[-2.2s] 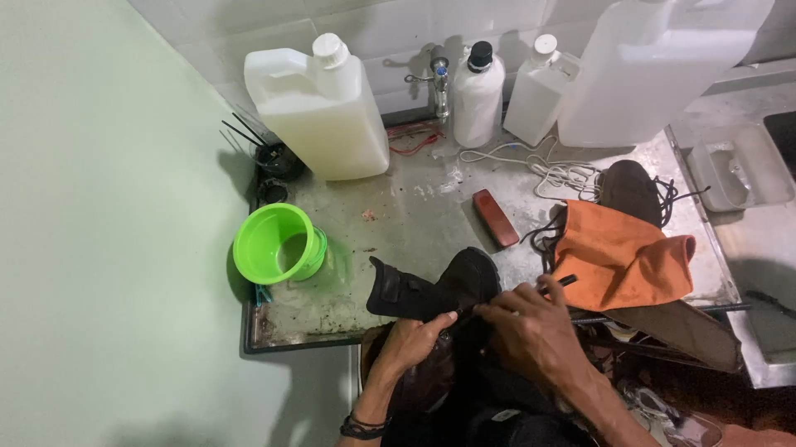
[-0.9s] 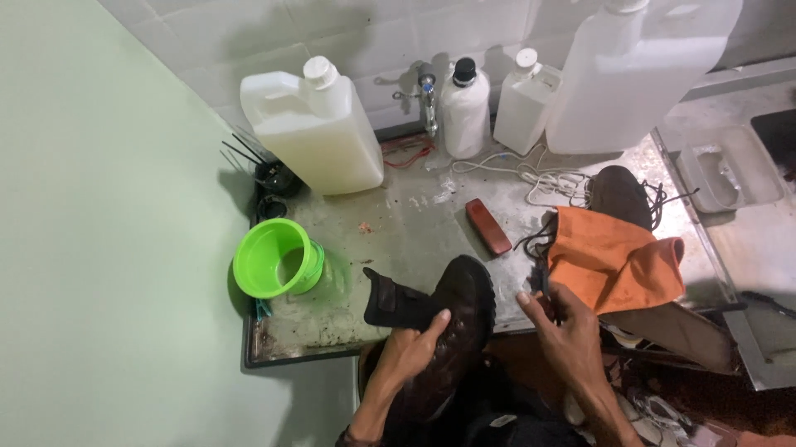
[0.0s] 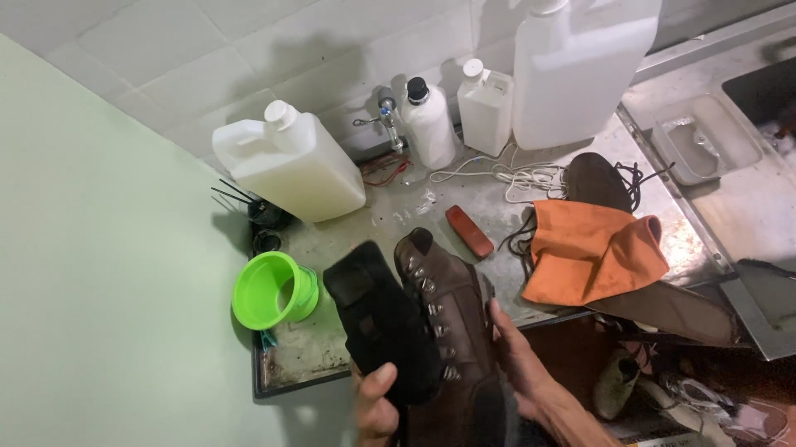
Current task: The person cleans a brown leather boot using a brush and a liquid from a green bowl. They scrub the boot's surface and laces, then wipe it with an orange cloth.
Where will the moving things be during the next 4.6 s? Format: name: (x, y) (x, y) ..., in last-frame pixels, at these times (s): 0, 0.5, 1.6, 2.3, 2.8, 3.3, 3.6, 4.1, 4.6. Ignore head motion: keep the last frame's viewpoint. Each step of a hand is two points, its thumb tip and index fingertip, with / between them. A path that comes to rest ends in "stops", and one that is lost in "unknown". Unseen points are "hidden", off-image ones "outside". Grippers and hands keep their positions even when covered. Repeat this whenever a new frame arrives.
brown leather boot: (442, 341) (455, 322) (448, 327) (432, 293) (447, 290) (460, 287) (456, 278) (428, 327) (426, 334)
thin black brush: (526, 262) hidden (512, 275) (273, 269) (281, 274) (289, 272) (292, 261) (295, 259) (325, 255)
left hand: (383, 366)/(370, 326) (337, 354)/(322, 322) (435, 330)/(427, 337) (426, 371)/(400, 336) unknown
right hand: (489, 299)/(449, 306) (502, 312)/(512, 320) (522, 296)/(513, 277) (281, 293)/(277, 309) (276, 295)/(283, 300) (283, 293)/(278, 296) (278, 283)/(274, 282) (286, 280)/(284, 283) (332, 265)/(336, 266)

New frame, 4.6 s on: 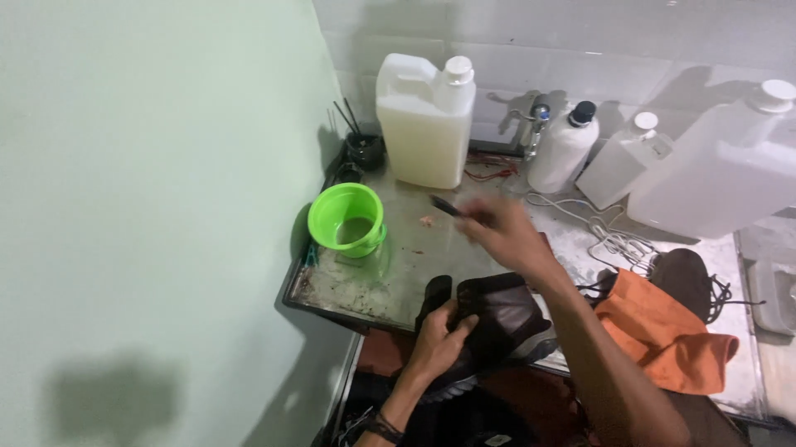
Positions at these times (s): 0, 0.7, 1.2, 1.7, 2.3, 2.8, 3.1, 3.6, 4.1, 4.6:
brown leather boot: (491, 328) (504, 331) (489, 334) (493, 326) (476, 334) (452, 320) (485, 334) (494, 325) (485, 328) (488, 329)
thin black brush: (458, 214) (527, 347) (517, 333) (501, 304) (376, 194) (360, 196) (389, 209) (511, 310) (498, 314) (500, 316)
left hand: (475, 315)/(479, 305) (497, 321)/(490, 337) (490, 320)/(475, 303) (485, 312)/(475, 298) (475, 317)/(474, 313) (463, 332)/(457, 323) (486, 315)/(478, 306) (483, 295)/(480, 312) (472, 305)/(480, 290) (476, 311)/(475, 294)
right hand: (454, 225)/(454, 228) (524, 349)/(512, 349) (513, 334)/(509, 329) (500, 314)/(498, 298) (352, 220)/(354, 226) (340, 228)/(344, 230) (347, 213)/(372, 214) (509, 320)/(509, 302) (490, 324)/(489, 299) (499, 328)/(500, 302)

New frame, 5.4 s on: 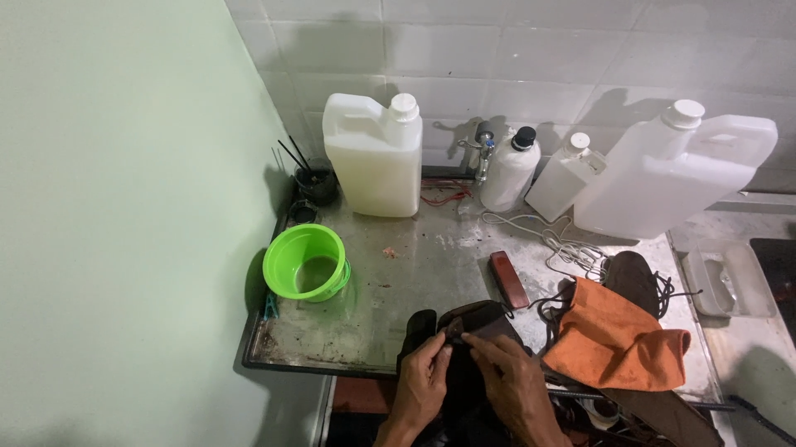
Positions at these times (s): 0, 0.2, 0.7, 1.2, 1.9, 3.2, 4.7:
right hand: (474, 356)/(463, 338) (477, 355)/(470, 332) (467, 366)/(458, 347) (473, 359)/(468, 334) (467, 366)/(455, 347) (465, 360)/(461, 357) (475, 364)/(472, 357)

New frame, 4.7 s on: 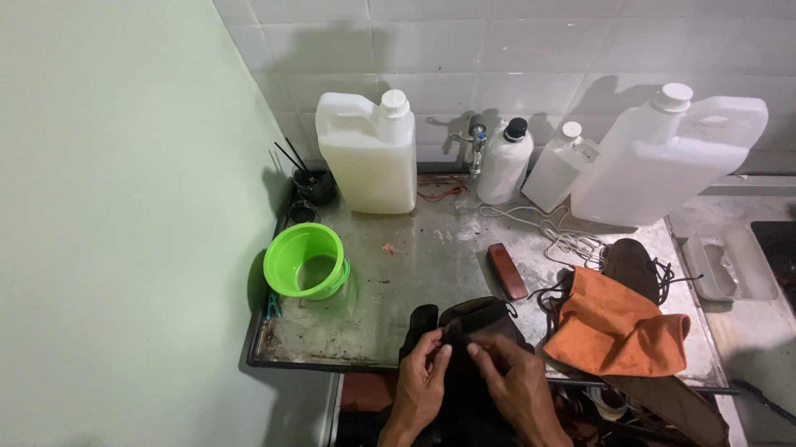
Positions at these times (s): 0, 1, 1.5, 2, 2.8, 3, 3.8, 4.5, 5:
left hand: (448, 347)/(452, 332) (442, 336)/(456, 339) (439, 332)/(446, 351) (452, 346)/(456, 330) (450, 347)/(446, 323) (451, 348)/(454, 331) stops

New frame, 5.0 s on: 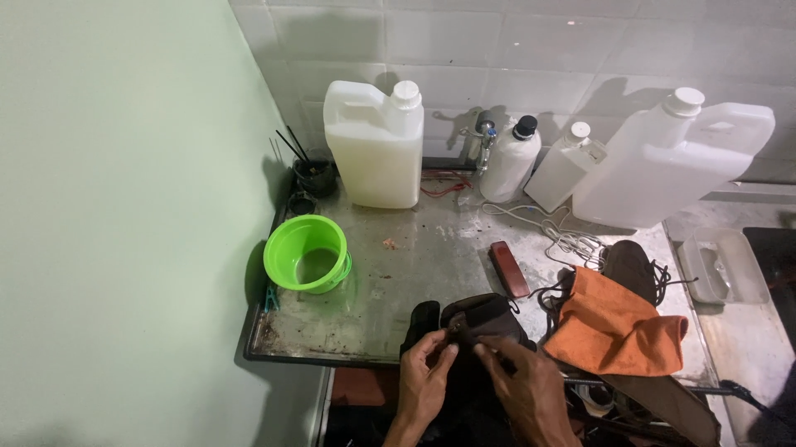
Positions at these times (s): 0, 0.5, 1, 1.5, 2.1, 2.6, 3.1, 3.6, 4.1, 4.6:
thin black brush: (480, 344) (475, 340) (481, 328) (492, 331) (484, 340) (475, 351) (498, 342) (491, 342) (483, 336) (484, 336)
left hand: (455, 345)/(457, 333) (454, 340)/(456, 329) (454, 335)/(455, 324) (453, 337)/(450, 324) (452, 341)/(444, 323) (453, 343)/(456, 335) (455, 343)/(458, 335) (454, 335)/(455, 327) stops
right hand: (479, 353)/(480, 344) (476, 344)/(474, 336) (481, 340)/(480, 333) (486, 339)/(486, 333) (480, 349)/(481, 342) (477, 355)/(476, 343) (492, 349)/(491, 341) (487, 346)/(487, 338) (474, 344)/(473, 330) (479, 341)/(480, 329)

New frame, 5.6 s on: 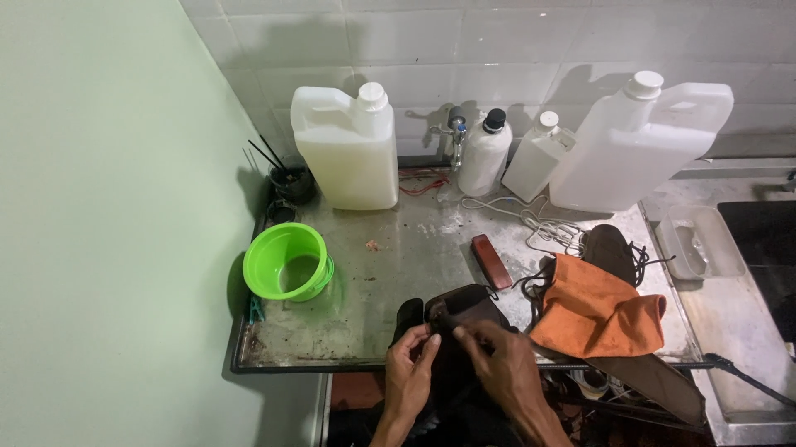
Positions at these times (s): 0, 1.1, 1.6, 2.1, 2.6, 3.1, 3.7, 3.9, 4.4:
thin black brush: (461, 330) (460, 347) (479, 333) (461, 350) (463, 352) (456, 360) (464, 355) stops
right hand: (456, 337)/(457, 327) (455, 348)/(454, 339) (473, 342)/(474, 333) (462, 354)/(461, 339) (462, 356)/(462, 344) (456, 364)/(454, 352) (461, 358)/(460, 355) stops

